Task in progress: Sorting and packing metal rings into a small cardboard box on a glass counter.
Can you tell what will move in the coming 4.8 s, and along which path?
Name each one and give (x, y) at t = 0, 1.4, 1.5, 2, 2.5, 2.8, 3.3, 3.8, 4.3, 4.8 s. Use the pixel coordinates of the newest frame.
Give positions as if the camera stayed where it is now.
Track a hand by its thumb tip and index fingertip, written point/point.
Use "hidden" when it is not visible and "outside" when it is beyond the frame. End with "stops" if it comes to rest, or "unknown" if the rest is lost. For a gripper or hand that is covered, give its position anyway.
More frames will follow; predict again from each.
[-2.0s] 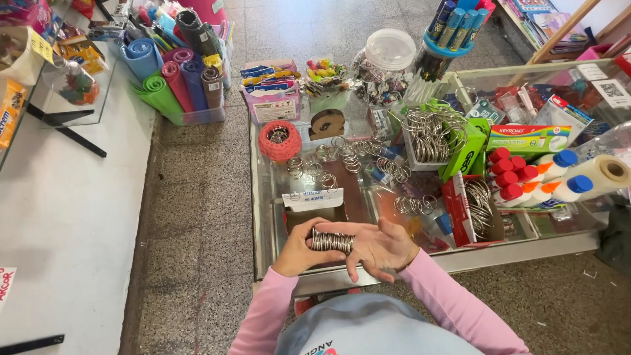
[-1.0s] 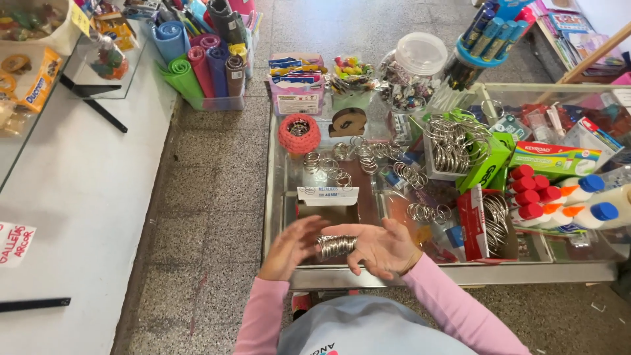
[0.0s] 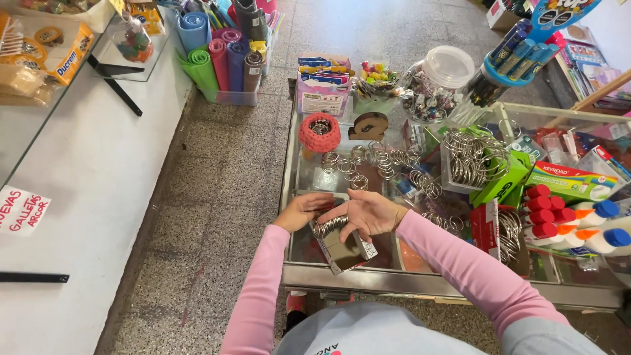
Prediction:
small cardboard box with white flap: (344, 243) (342, 232) (340, 229) (349, 237) (349, 237) (349, 237) (349, 237) (353, 241) (356, 246) (367, 248)
long stack of metal rings: (330, 226) (331, 216) (336, 215) (338, 208) (338, 210) (340, 210) (337, 215) (342, 216) (341, 220) (343, 229)
left hand: (318, 216)/(332, 193) (393, 274)/(357, 228) (386, 275)/(358, 231) (352, 258)/(344, 241) (329, 222)/(333, 202) (335, 225)/(337, 203) (335, 226)/(334, 207) (340, 229)/(335, 208) (336, 237)/(327, 218) (344, 249)/(329, 233)
right hand: (351, 189)/(324, 224) (354, 186)/(319, 208) (355, 187)/(323, 209) (355, 180)/(330, 198) (350, 180)/(329, 200) (352, 196)/(353, 194) (349, 232)/(345, 199) (352, 231)/(349, 210) (355, 231)/(348, 207) (358, 234)/(349, 210)

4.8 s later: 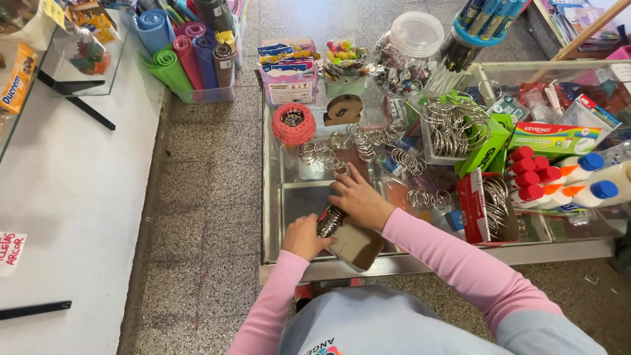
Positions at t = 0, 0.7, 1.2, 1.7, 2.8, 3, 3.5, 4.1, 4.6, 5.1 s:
small cardboard box with white flap: (353, 241) (359, 231) (360, 226) (361, 227) (363, 227) (364, 226) (364, 227) (363, 222) stops
long stack of metal rings: (330, 221) (338, 227) (342, 226) (344, 224) hidden hidden hidden (342, 222) stops
few metal rings: (340, 169) (340, 169) (340, 169) (340, 169) (340, 172) (347, 173) (371, 208) (354, 222) (360, 229) (369, 233)
left hand: (334, 242)/(317, 227) (350, 244)/(345, 209) (350, 241)/(341, 207) (350, 234)/(336, 217) (345, 217)/(334, 217) (344, 216)/(334, 216) (345, 217)/(334, 218) (352, 240)/(334, 220) (352, 238)/(336, 215) (347, 224)/(338, 220)
right hand: (346, 224)/(333, 201) (360, 228)/(353, 219) (345, 224)/(345, 215) (348, 219)/(341, 218) (347, 182)/(345, 171) (352, 183)/(352, 178) (376, 213)/(375, 207) (365, 233)/(359, 214) (362, 235)/(359, 222) (374, 233)/(368, 218)

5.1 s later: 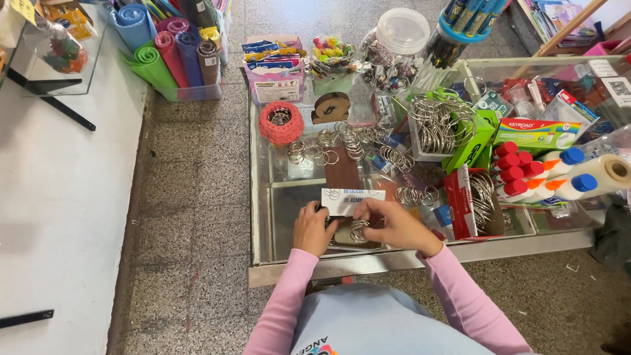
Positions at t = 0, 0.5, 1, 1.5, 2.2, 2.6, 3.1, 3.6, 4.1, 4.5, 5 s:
few metal rings: (358, 232) (342, 203) (332, 210) (343, 215) (333, 212) hidden hidden hidden hidden hidden hidden
left hand: (336, 223)/(327, 219) (336, 221)/(329, 217) (334, 218)/(326, 215) (337, 219)/(326, 212) (333, 224)/(323, 210) (334, 221)/(323, 208) (333, 221)/(320, 206) (332, 221)/(319, 203) (322, 207)/(313, 201) (318, 204)/(319, 197) (317, 204)/(317, 193)
right hand: (363, 232)/(356, 217) (351, 207)/(344, 198) (337, 219)/(333, 206) (352, 219)/(348, 210) (334, 214)/(329, 208) (340, 213)/(340, 203) (342, 208)/(333, 204) (336, 207)/(337, 203) (342, 208)/(341, 203) (334, 205)/(330, 202) (343, 180)/(339, 199)

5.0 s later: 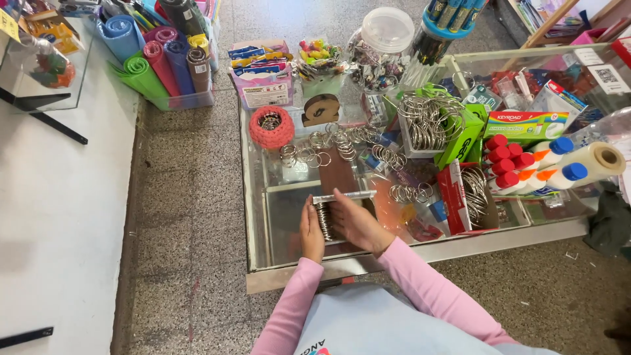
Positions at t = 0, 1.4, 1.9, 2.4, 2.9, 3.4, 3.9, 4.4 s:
small cardboard box with white flap: (345, 217) (333, 213) stops
long stack of metal rings: (324, 221) (310, 222) stops
left hand: (310, 207)/(310, 196) (291, 214)/(289, 201) (302, 220)/(273, 214) (319, 220)/(291, 207) (324, 235)/(288, 226) (326, 239)/(293, 231) (312, 234)/(281, 220) (309, 222)/(286, 206)
right hand: (333, 182)/(332, 201) (312, 190)/(311, 204) (380, 211)/(370, 206) (421, 213)/(420, 206) (416, 211)/(423, 193) (419, 206)/(421, 193) (417, 203)/(422, 196) (411, 199)/(415, 190)

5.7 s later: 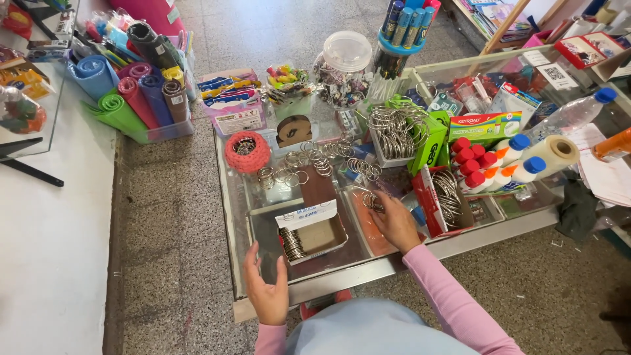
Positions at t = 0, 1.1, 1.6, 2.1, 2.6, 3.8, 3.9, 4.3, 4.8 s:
bunch of metal rings: (373, 200) (361, 228) (334, 268) (341, 252) (357, 250) (359, 261) (360, 262) (350, 254) (336, 251)
left hand: (279, 259)/(255, 244) (300, 267)/(292, 249) (338, 268)/(342, 253) (338, 255)/(341, 243) (359, 258)/(355, 256) (377, 275)/(380, 275) (377, 275)/(379, 275) (368, 260)/(370, 258) (354, 260)/(357, 261)
right hand: (368, 212)/(374, 191) (358, 233)/(358, 219) (334, 285)/(325, 261) (343, 265)/(343, 245) (363, 259)/(362, 242) (374, 256)/(351, 252) (366, 259)/(344, 250) (365, 245)/(360, 240) (345, 244)/(332, 240)

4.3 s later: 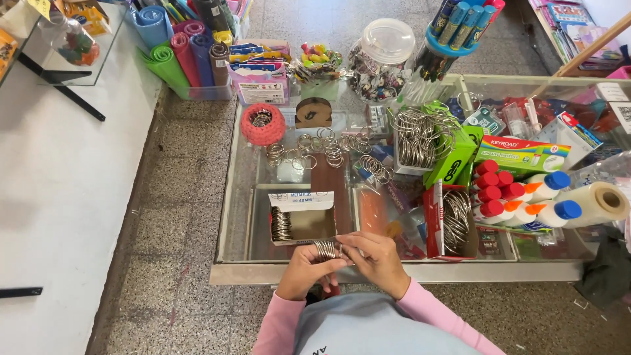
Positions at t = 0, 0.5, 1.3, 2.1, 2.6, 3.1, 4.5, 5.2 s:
bunch of metal rings: (327, 250) (313, 244) (235, 226) (269, 224) (263, 228) (256, 230) (265, 229) (270, 226)
single metal ring: hidden hidden (372, 171) (286, 222) hidden hidden hidden hidden
small cluster of metal rings: (375, 168) (375, 168) (375, 168) (375, 168) (375, 168) (368, 164) (333, 201) (289, 221)
left hand: (344, 262)/(347, 260) (328, 257)/(332, 260) (250, 230)/(256, 225) (283, 232)/(290, 223) (278, 228)/(285, 229) (272, 233)/(277, 229) (279, 234)/(285, 226) (278, 229)/(281, 226)
right hand: (344, 246)/(339, 239) (323, 240)/(311, 232) (365, 178)/(376, 174) (293, 231)/(295, 222) (328, 207)/(328, 198) (358, 175)/(364, 164) (315, 214)/(314, 204) (281, 235)/(274, 204)

